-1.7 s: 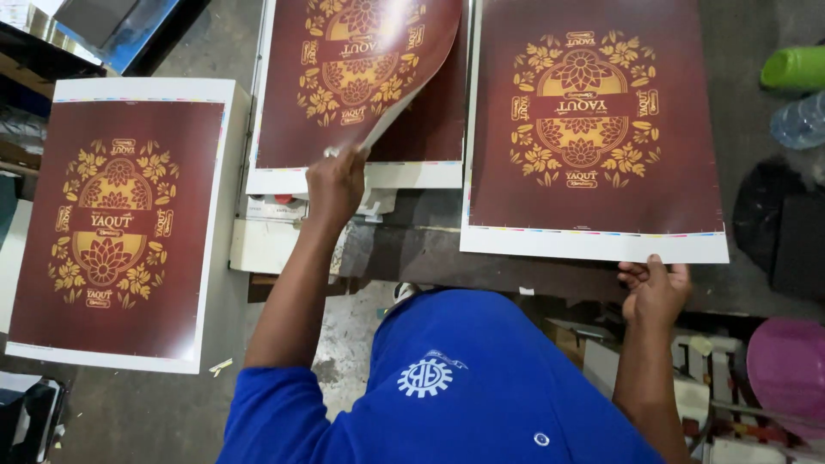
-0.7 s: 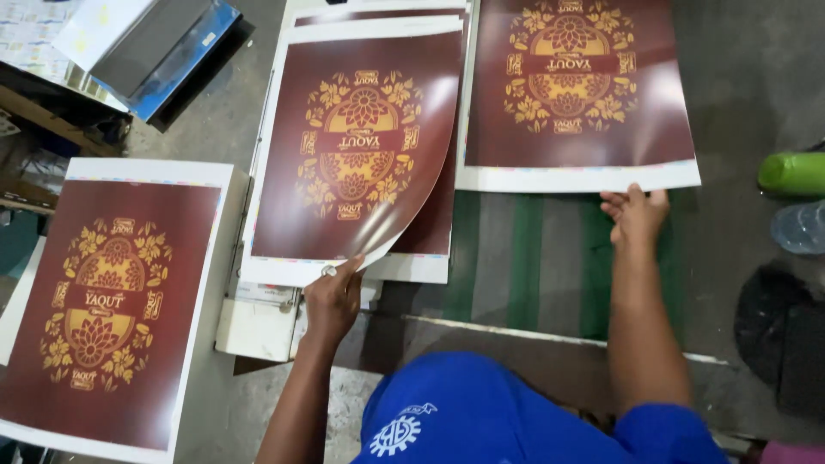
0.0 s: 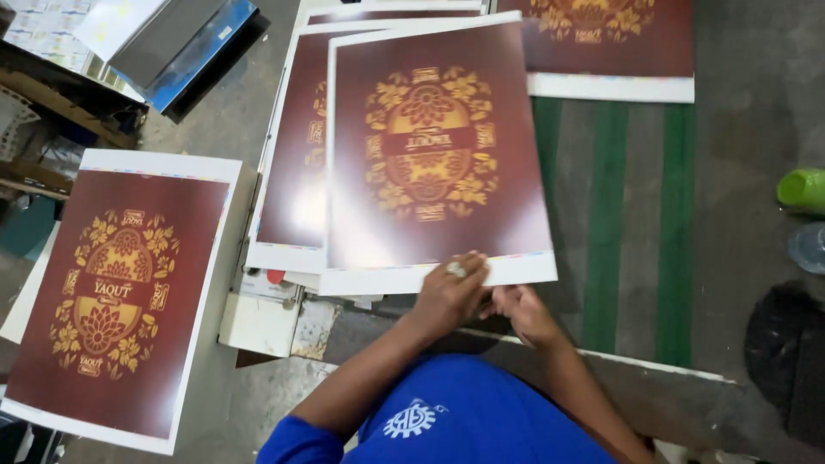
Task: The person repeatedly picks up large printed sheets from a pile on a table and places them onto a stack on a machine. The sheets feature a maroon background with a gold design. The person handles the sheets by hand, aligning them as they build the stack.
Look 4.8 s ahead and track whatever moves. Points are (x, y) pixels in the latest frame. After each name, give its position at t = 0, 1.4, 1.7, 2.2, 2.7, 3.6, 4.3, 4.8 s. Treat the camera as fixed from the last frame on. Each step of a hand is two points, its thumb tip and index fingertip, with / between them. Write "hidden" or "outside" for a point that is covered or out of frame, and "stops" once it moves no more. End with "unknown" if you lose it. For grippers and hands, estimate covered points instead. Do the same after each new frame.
maroon and gold printed sheet: (429, 142) (604, 85) (609, 160) (609, 160) (609, 160) hidden hidden hidden
maroon and gold printed sheet: (304, 142) (364, 148) (388, 171) (515, 190) (570, 215) (554, 192) (619, 82) outside
maroon and gold printed sheet: hidden hidden (250, 323) (250, 323) (250, 323) (316, 233) (356, 150) (354, 67)
left hand: (483, 282)/(481, 265) (357, 256)/(362, 244) (443, 301)/(447, 285) (427, 324)/(414, 267) (394, 285)/(388, 254) (361, 292)/(368, 278) (364, 283)/(373, 263) (375, 256)/(379, 235)
right hand: (500, 293)/(491, 278) (645, 206)/(641, 199) (513, 294)/(508, 268) (621, 314)/(627, 300) (666, 352)/(674, 338) (656, 317)/(661, 307) (680, 202)/(694, 190) (663, 21)/(692, 29)

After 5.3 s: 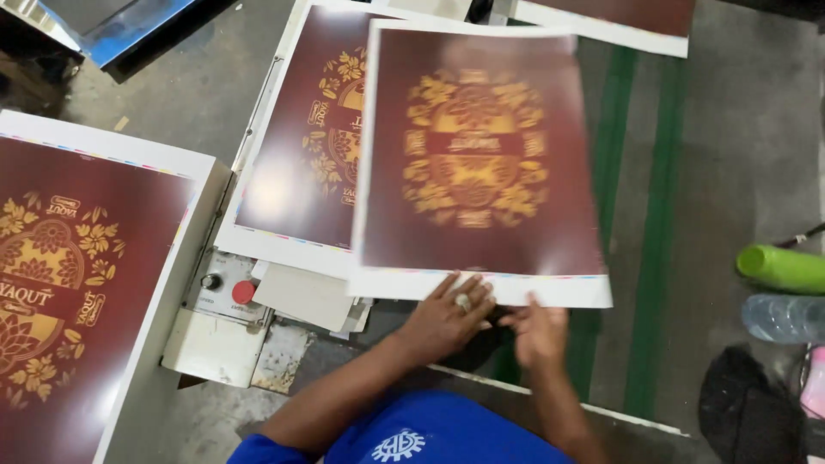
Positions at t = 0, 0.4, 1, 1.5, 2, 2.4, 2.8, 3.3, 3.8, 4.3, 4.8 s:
maroon and gold printed sheet: (476, 147) (621, 131) (609, 27) (609, 27) hidden hidden hidden hidden hidden hidden hidden
maroon and gold printed sheet: (316, 129) (316, 129) (383, 128) (481, 151) (599, 205) (599, 124) (616, 105) (616, 105) hidden hidden hidden
maroon and gold printed sheet: hidden hidden hidden (396, 197) (396, 197) (400, 217) (466, 278) (608, 275) (621, 313) (677, 289) (677, 289)
maroon and gold printed sheet: hidden hidden hidden hidden hidden hidden (285, 159) (285, 159) (382, 173) (383, 199) (508, 252)
left hand: (481, 325)/(489, 297) (392, 296)/(374, 248) (375, 280)/(381, 268) (449, 315)/(453, 281) (351, 287)/(364, 261) (343, 287)/(353, 273) (406, 314)/(418, 287) (394, 315)/(384, 264) (366, 300)/(374, 281) (354, 307)/(363, 291) (421, 342)/(416, 305)
right hand: (532, 294)/(533, 285) (648, 267)/(655, 254) (617, 192)/(621, 183) (529, 301)/(529, 292) (646, 355)/(657, 340) (640, 255)/(640, 247) (486, 333)/(487, 301) (633, 384)/(646, 371) (621, 377)/(625, 368) (597, 339)/(608, 325) (582, 377)/(591, 360)

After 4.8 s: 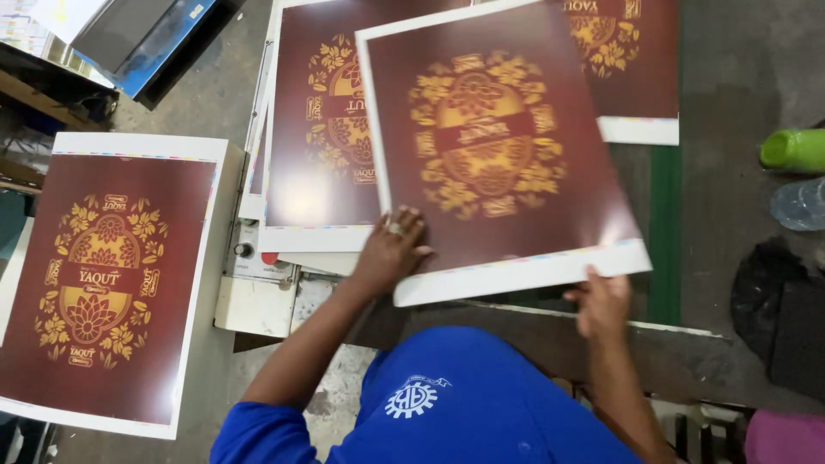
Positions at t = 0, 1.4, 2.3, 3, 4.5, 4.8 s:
maroon and gold printed sheet: (486, 134) (572, 138) hidden hidden hidden hidden
maroon and gold printed sheet: (329, 112) (361, 137) (592, 219) (576, 163) hidden hidden
maroon and gold printed sheet: hidden (256, 178) (360, 113) (365, 164) (599, 259) (574, 231)
maroon and gold printed sheet: hidden hidden hidden hidden (362, 165) (365, 139)
left hand: (430, 254)/(419, 222) (383, 283)/(393, 260) (367, 236)/(375, 216) (371, 265)/(374, 251) (374, 230)/(382, 214) (366, 238)/(370, 231)
right hand: (590, 266)/(597, 252) (576, 291)/(574, 275) (671, 385)/(678, 368) (641, 311)/(646, 301) (675, 400)/(680, 388) (636, 364)/(644, 351)

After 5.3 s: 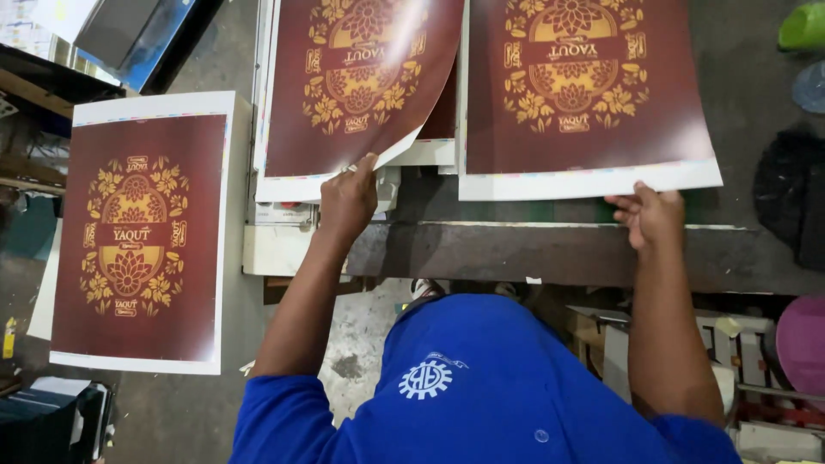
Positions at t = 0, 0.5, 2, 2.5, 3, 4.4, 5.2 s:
maroon and gold printed sheet: (574, 53) (603, 27) hidden hidden hidden hidden hidden
maroon and gold printed sheet: (365, 58) (427, 100) (576, 73) (614, 42) hidden hidden hidden
maroon and gold printed sheet: hidden (293, 51) (366, 58) (441, 104) (574, 126) (603, 48) hidden
maroon and gold printed sheet: hidden hidden hidden (296, 54) (296, 54) (440, 109) (595, 140)
maroon and gold printed sheet: hidden hidden hidden hidden hidden (300, 57) (374, 42)
left hand: (372, 172)/(373, 156) (473, 235)/(481, 210) (366, 164)/(365, 152) (483, 251)/(487, 223) (392, 166)/(388, 137) (498, 256)/(498, 228) (376, 142)/(382, 133)
right hand: (637, 182)/(635, 174) (503, 252)/(496, 227) (650, 211)/(648, 206) (530, 237)/(526, 224) (667, 276)/(671, 262) (532, 245)/(524, 235) (692, 302)/(693, 293)

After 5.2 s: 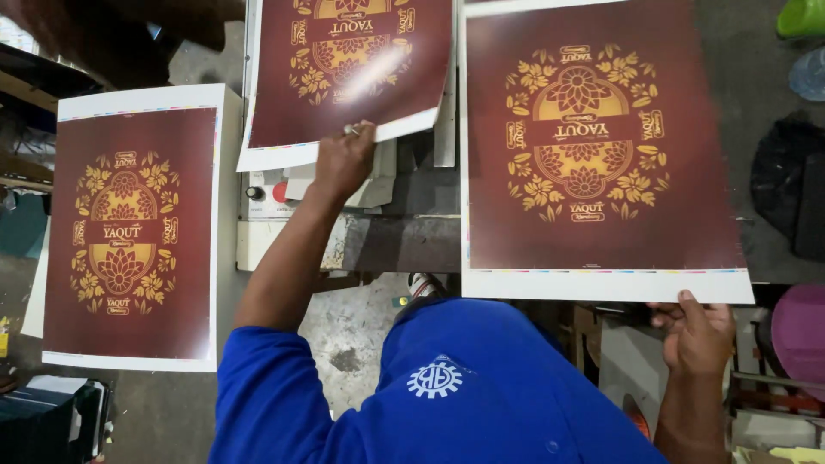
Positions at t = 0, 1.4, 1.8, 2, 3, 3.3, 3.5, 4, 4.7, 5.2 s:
maroon and gold printed sheet: (584, 130) (612, 32) (612, 32) hidden hidden hidden hidden hidden hidden hidden
maroon and gold printed sheet: (352, 32) (439, 103) (554, 116) (581, 128) (568, 79) (576, 41) (576, 41) hidden hidden hidden
maroon and gold printed sheet: hidden (287, 49) (287, 49) (351, 29) (353, 65) (384, 97) (417, 109) (558, 123) (580, 133) (577, 57)
maroon and gold printed sheet: hidden hidden hidden hidden hidden (268, 67) (268, 67) (268, 67) (353, 42) (357, 66)
left hand: (362, 136)/(368, 126) (505, 256)/(504, 220) (409, 178)/(394, 129) (377, 155)/(379, 133) (378, 176)/(378, 161) (454, 229)/(452, 207) (503, 250)/(496, 219) (389, 165)/(380, 131) (359, 153)/(358, 142) (379, 189)/(381, 172)
right hand: (684, 292)/(685, 282) (532, 238)/(527, 225) (654, 263)/(662, 250) (675, 281)/(682, 270) (657, 219)/(653, 214) (550, 245)/(551, 225) (519, 241)/(513, 230) (665, 274)/(670, 261) (665, 286)/(671, 275) (638, 241)/(638, 229)

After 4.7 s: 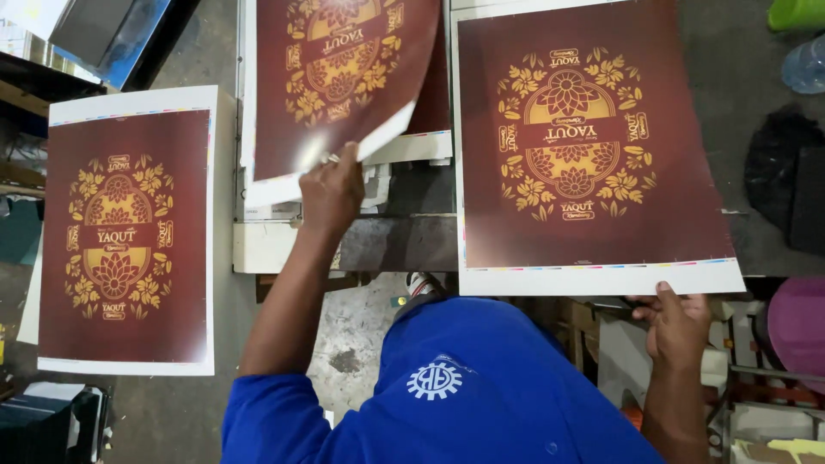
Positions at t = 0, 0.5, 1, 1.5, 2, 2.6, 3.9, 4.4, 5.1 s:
maroon and gold printed sheet: (571, 134) (564, 59) (564, 59) hidden hidden hidden hidden hidden hidden
maroon and gold printed sheet: (343, 45) (348, 69) (441, 101) (569, 124) (579, 133) (558, 70) hidden hidden hidden
maroon and gold printed sheet: hidden hidden (275, 55) (341, 24) (333, 37) (345, 66) (587, 132) (575, 125) (556, 27)
maroon and gold printed sheet: hidden hidden hidden hidden hidden hidden (341, 37) (338, 64) (362, 94)
left hand: (353, 155)/(352, 145) (374, 191)/(375, 174) (460, 203)/(453, 183) (370, 154)/(372, 134) (345, 140)/(344, 135) (375, 190)/(374, 176) (364, 136)/(363, 134) (361, 165)/(362, 158) (427, 220)/(431, 198)
right hand: (662, 282)/(667, 270) (634, 237)/(634, 225) (562, 230)/(561, 214) (675, 281)/(675, 276) (677, 288)/(679, 275) (645, 241)/(650, 228) (678, 287)/(682, 275) (665, 278)/(669, 266) (560, 230)/(561, 211)

